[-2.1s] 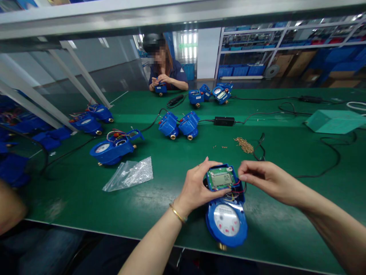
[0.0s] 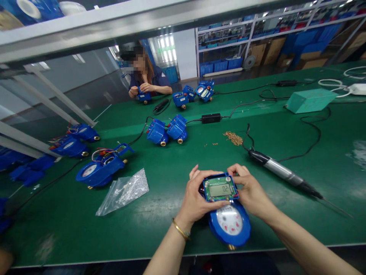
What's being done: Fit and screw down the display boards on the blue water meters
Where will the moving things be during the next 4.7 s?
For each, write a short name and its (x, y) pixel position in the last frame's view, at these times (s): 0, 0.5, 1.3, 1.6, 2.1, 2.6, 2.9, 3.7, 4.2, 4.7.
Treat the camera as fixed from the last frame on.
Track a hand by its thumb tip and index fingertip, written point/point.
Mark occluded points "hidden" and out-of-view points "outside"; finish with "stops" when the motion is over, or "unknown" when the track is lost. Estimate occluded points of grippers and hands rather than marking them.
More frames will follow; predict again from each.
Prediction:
left hand: (233, 202)/(221, 176) (223, 191)/(211, 171) (228, 197)/(217, 176) (228, 196)/(216, 175) (228, 195)/(215, 175) (228, 195)/(215, 175) (228, 195)/(215, 176) (223, 202)/(216, 177) (225, 202)/(216, 176) (228, 203)/(216, 170)
right hand: (226, 184)/(227, 193) (224, 186)/(219, 190) (229, 193)/(221, 187) (240, 188)/(234, 180) (236, 185)/(233, 188) (235, 187)/(227, 189) (233, 184)/(226, 189) (232, 187)/(225, 178) (232, 188)/(227, 179) (235, 186)/(231, 178)

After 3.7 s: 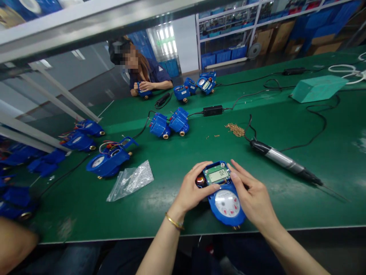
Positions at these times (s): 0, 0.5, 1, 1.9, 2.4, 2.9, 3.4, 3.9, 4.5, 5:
right hand: (230, 174)/(225, 166) (231, 174)/(227, 167) (233, 172)/(230, 166) (230, 177)/(232, 158) (230, 178)/(230, 160) (227, 184)/(220, 162) (226, 184)/(220, 162) (225, 186)/(219, 165) (215, 186)/(220, 163) (217, 186)/(221, 163)

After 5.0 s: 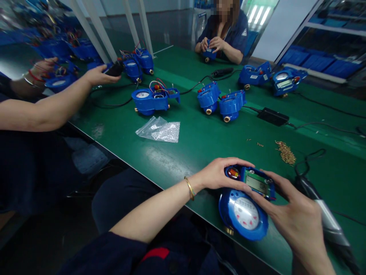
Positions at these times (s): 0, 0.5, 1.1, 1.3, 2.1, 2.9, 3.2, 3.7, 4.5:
left hand: (253, 192)/(258, 169) (251, 192)/(255, 170) (253, 193)/(259, 170) (252, 192)/(260, 170) (255, 193)/(259, 170) (255, 193)/(259, 170) (254, 201)/(256, 174) (253, 203)/(254, 174) (253, 202)/(250, 171)
right hand: (252, 189)/(263, 171) (267, 196)/(269, 171) (263, 192)/(264, 171) (264, 193)/(264, 170) (260, 190)/(262, 169) (261, 190)/(270, 163) (270, 160)/(266, 158) (242, 136)/(244, 133) (248, 168)/(253, 171)

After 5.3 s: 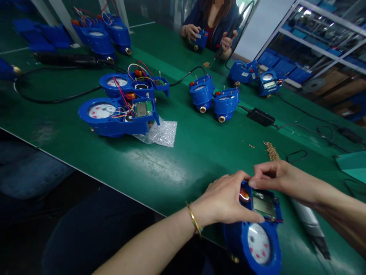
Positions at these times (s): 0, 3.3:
blue water meter with display board: (255, 229) (254, 221)
black and silver electric screwdriver: (308, 220) outside
right hand: (246, 186)/(262, 190) outside

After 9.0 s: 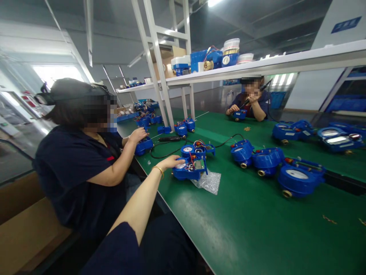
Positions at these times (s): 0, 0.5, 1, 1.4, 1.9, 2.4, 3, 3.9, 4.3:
blue water meter with display board: (189, 168) (186, 174) (226, 221) outside outside outside outside outside outside
left hand: (185, 158)/(184, 158) (185, 168)/(187, 169) (225, 215)/(224, 214) outside/(296, 270) (285, 245)/(278, 243) (345, 257)/(335, 264) (348, 259)/(318, 250) (337, 251)/(325, 252) (339, 253)/(328, 257)

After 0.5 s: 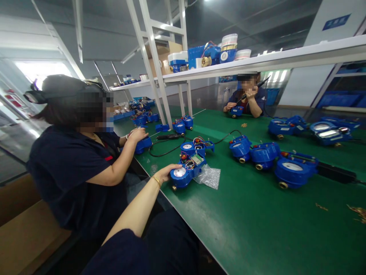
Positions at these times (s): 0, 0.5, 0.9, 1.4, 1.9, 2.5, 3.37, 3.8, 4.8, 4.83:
blue water meter with display board: (186, 171) (229, 213) (316, 273) (317, 271) (326, 270) (331, 271) outside outside outside outside
left hand: (186, 165)/(187, 166) (228, 207)/(227, 207) (312, 261)/(294, 254) (284, 232)/(277, 231) (339, 239)/(330, 246) (342, 241)/(315, 234) (332, 234)/(321, 236) (333, 235)/(324, 240) (312, 230)/(318, 240) (311, 229)/(317, 240)

